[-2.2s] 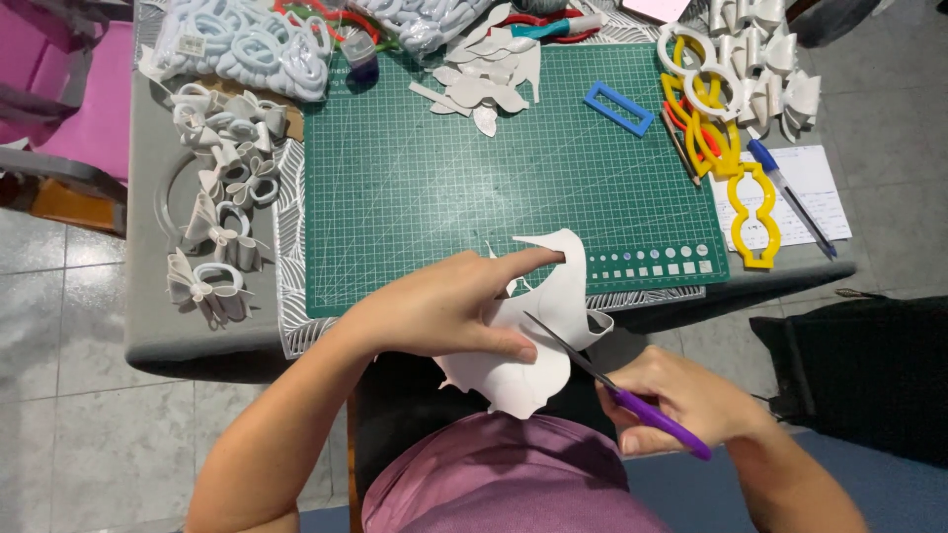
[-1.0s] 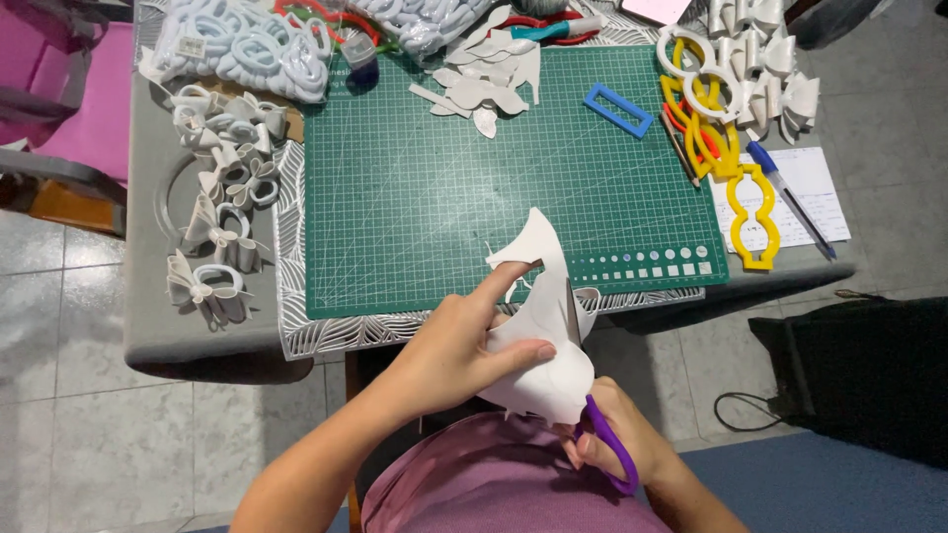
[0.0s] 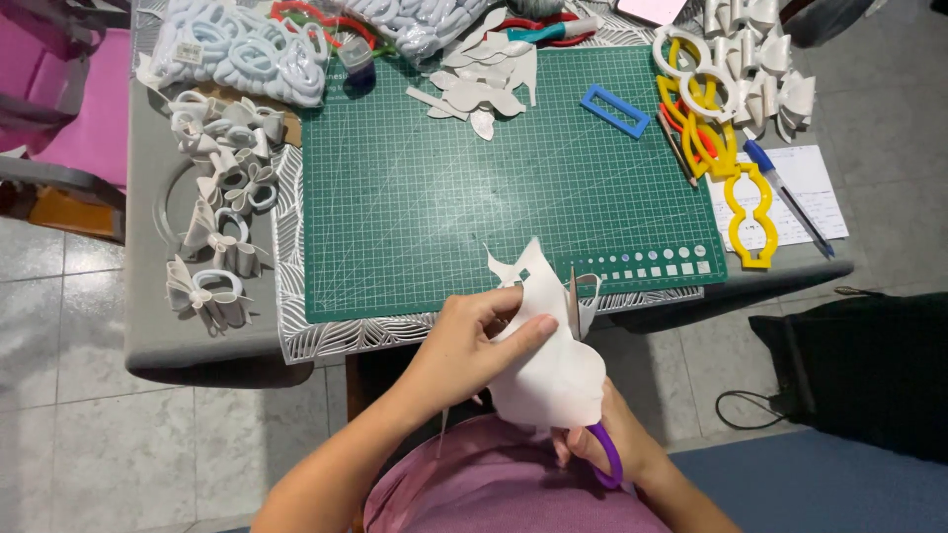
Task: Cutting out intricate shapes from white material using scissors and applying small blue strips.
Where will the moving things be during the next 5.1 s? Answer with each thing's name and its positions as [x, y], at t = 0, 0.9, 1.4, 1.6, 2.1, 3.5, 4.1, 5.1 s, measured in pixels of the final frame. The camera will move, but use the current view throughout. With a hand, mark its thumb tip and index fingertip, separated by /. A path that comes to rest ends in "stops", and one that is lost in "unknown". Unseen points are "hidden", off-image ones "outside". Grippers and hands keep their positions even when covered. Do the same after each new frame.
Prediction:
purple-handled scissors: [590, 407] [586, 425] [589, 424] [586, 425] [596, 427] [588, 394] stops
large white sheet: [551, 363] [551, 380] [551, 382] [546, 381] [551, 383] [539, 370] [532, 377] [520, 387]
left hand: [549, 322]/[505, 341] [548, 323]/[537, 333] [544, 323]/[532, 340] [547, 316]/[531, 336] [549, 323]/[519, 351] [549, 332]/[530, 294] [546, 329]/[526, 246] [546, 337]/[542, 252]
right hand: [567, 445]/[560, 461] outside/[573, 501] [551, 508]/[529, 446] [561, 492]/[534, 421] [573, 421]/[544, 369] [575, 429]/[574, 451] [573, 426]/[561, 437] [578, 430]/[590, 430]

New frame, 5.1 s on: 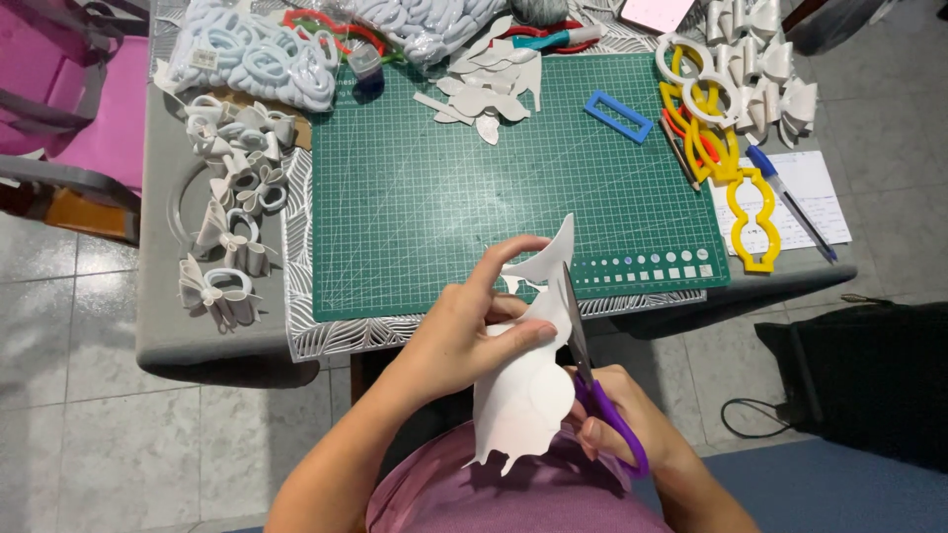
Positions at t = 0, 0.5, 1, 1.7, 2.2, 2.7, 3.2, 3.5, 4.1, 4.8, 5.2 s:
purple-handled scissors: [590, 388] [592, 392] [588, 395] [593, 397] [603, 399] [606, 394] [582, 398] [581, 399] [580, 390] [580, 294] [592, 286]
large white sheet: [524, 382] [522, 386] [517, 395] [503, 400] [501, 405] [507, 401] [535, 386] [534, 390] [533, 381] [451, 320] [445, 309]
left hand: [551, 333]/[547, 250] [551, 337]/[548, 257] [555, 345]/[558, 260] [551, 353]/[565, 263] [551, 358]/[569, 271] [556, 350]/[541, 285] [548, 331]/[548, 331] [551, 336]/[548, 341] [550, 336]/[541, 326] [519, 256]/[531, 253] [527, 240]/[543, 235]
right hand: [582, 425]/[594, 427] [586, 438]/[596, 432] [592, 448]/[582, 428] [595, 453]/[607, 432] [599, 453]/[617, 431] [601, 450]/[617, 429] [567, 436]/[569, 448] [568, 435]/[557, 427] [560, 416]/[558, 431] [574, 359]/[584, 344] [583, 347]/[603, 323]

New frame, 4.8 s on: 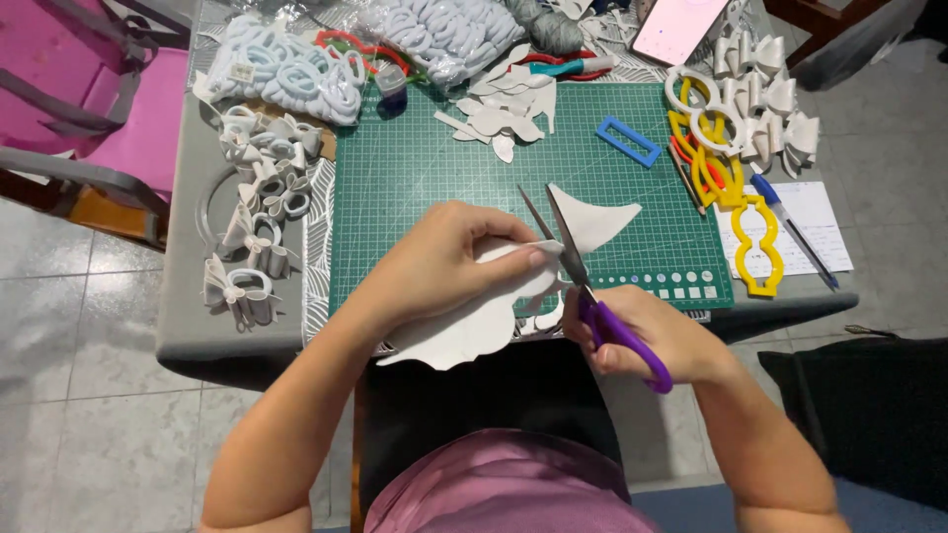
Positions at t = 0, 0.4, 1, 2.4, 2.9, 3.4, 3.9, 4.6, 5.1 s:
purple-handled scissors: [590, 301] [602, 293] [605, 280] [580, 273] [593, 179] [572, 94] [635, 213] stops
large white sheet: [467, 318] [462, 307] [464, 288] [390, 445] [397, 459] [399, 448] [400, 396] [405, 275] [412, 278]
long jagged white offcut: [563, 274] [563, 274] [563, 274] [540, 292] [541, 249] [511, 207] stops
blue rectangular template: [628, 142] [628, 142] [628, 142] [628, 142] [628, 142] [628, 142] [628, 142] [621, 143] [512, 201]
left hand: [534, 261]/[545, 259] [542, 246]/[557, 242] [553, 236]/[561, 232] [424, 378]/[430, 384] [426, 396]/[431, 397] [444, 384]/[442, 401] [448, 321]/[466, 315] [483, 257]/[504, 224] [475, 258]/[502, 218]
right hand: [583, 360]/[592, 349] [591, 350]/[611, 330] [597, 340]/[613, 321] [561, 295]/[581, 292] [559, 227]/[581, 215] [536, 134]/[560, 126] [657, 250]/[652, 212] [619, 170]/[635, 146] [520, 223]/[540, 200]

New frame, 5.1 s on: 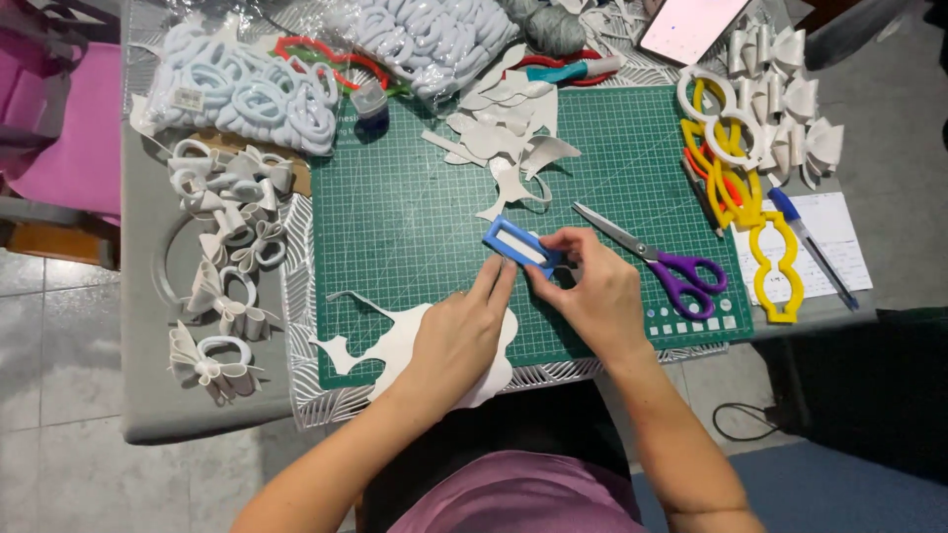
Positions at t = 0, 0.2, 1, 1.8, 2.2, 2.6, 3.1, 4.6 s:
large white sheet: [415, 343] [413, 340] [407, 338] [407, 338] [405, 337] [429, 290] stops
dark pencil: [702, 203] [702, 203] [702, 203] [702, 203] [702, 203] [702, 203] [702, 203] [585, 273]
left hand: [482, 308]/[509, 263] [488, 307]/[510, 266] [482, 303]/[505, 266] [482, 302]/[505, 267] [484, 300]/[505, 267] [504, 252]/[510, 226] stops
right hand: [530, 268]/[553, 246] [532, 267]/[557, 249] [532, 269]/[563, 257] [533, 270]/[564, 260] [533, 270]/[566, 262] [533, 273]/[568, 263] [726, 215]/[738, 214] [563, 268]/[571, 267]

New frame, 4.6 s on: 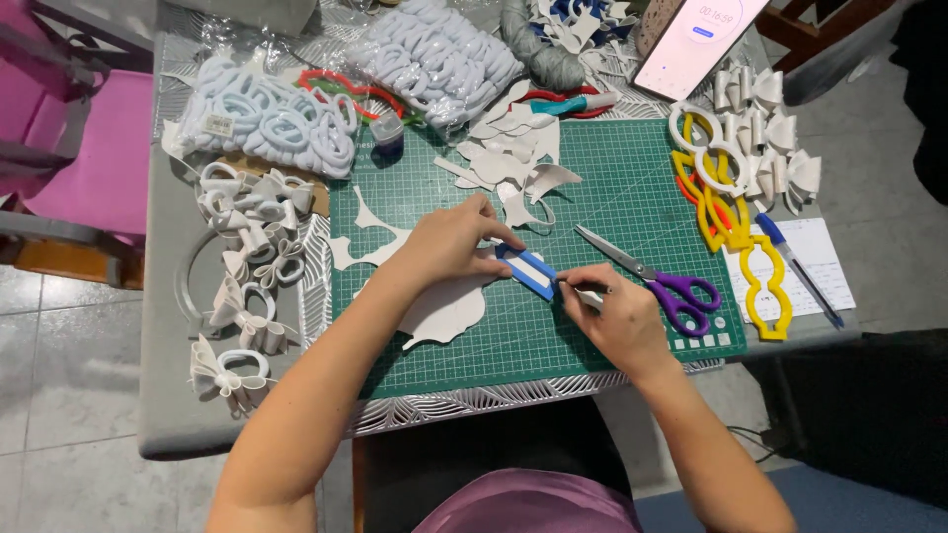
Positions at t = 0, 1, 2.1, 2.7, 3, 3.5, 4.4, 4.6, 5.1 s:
dark pencil: [587, 290] [585, 271] [598, 264] [582, 300] [586, 298] [586, 300] [589, 301] [589, 302] [585, 257]
right hand: [566, 285]/[574, 284] [556, 270]/[569, 267] [567, 256]/[562, 252] [551, 291]/[567, 272] [552, 290]/[567, 271] [551, 292]/[567, 274] [553, 293]/[566, 277] [552, 293]/[567, 277] [557, 259]/[561, 255]

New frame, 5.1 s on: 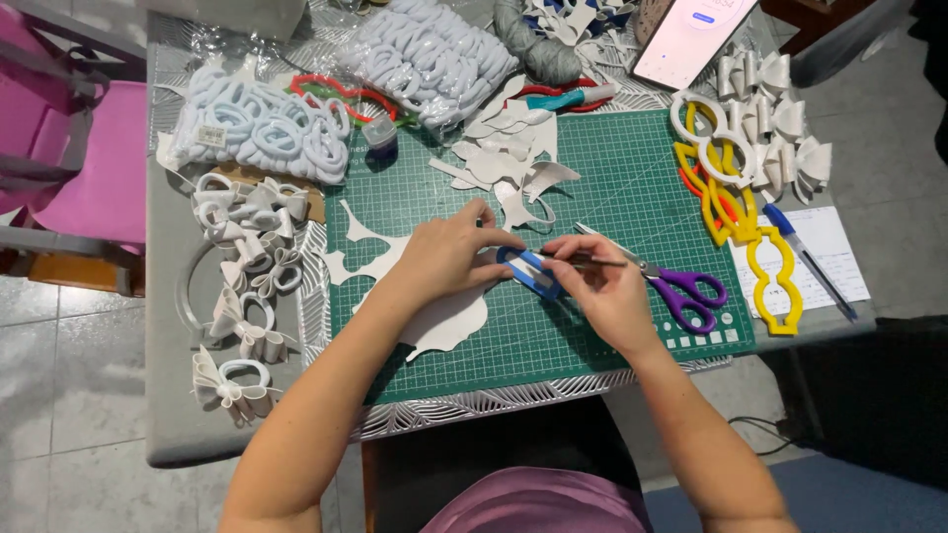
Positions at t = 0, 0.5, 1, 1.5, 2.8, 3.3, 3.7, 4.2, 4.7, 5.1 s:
purple-handled scissors: [655, 277] [655, 277] [655, 277] [655, 277] [655, 277] [655, 277] [727, 320] [737, 342] [711, 433] [677, 410]
long jagged white offcut: [524, 269] [524, 269] [524, 269] [524, 269] [524, 269] [524, 269] [536, 264] [559, 258] [549, 271] [551, 292]
blue rectangular template: [530, 274] [531, 273] [532, 270] [530, 274] [533, 278] [623, 224] [638, 223] stops
dark pencil: [584, 259] [588, 298] [588, 296] [575, 257] [594, 295] [674, 246] [675, 232] stops
left hand: [513, 274]/[518, 247] [515, 273]/[518, 245] [515, 273]/[518, 246] [514, 275]/[518, 248] [514, 276]/[518, 250] [482, 275]/[476, 231] [533, 271]/[502, 242] [553, 251]/[545, 226] [547, 258]/[512, 230] [549, 282]/[512, 247]
right hand: [555, 262]/[559, 258] [550, 299]/[565, 271] [553, 295]/[568, 273] [571, 253]/[564, 252] [567, 283]/[569, 266] [628, 246]/[656, 224] [685, 286]/[689, 267] [692, 341]/[693, 292] [642, 365]/[615, 387] [593, 347]/[610, 351]

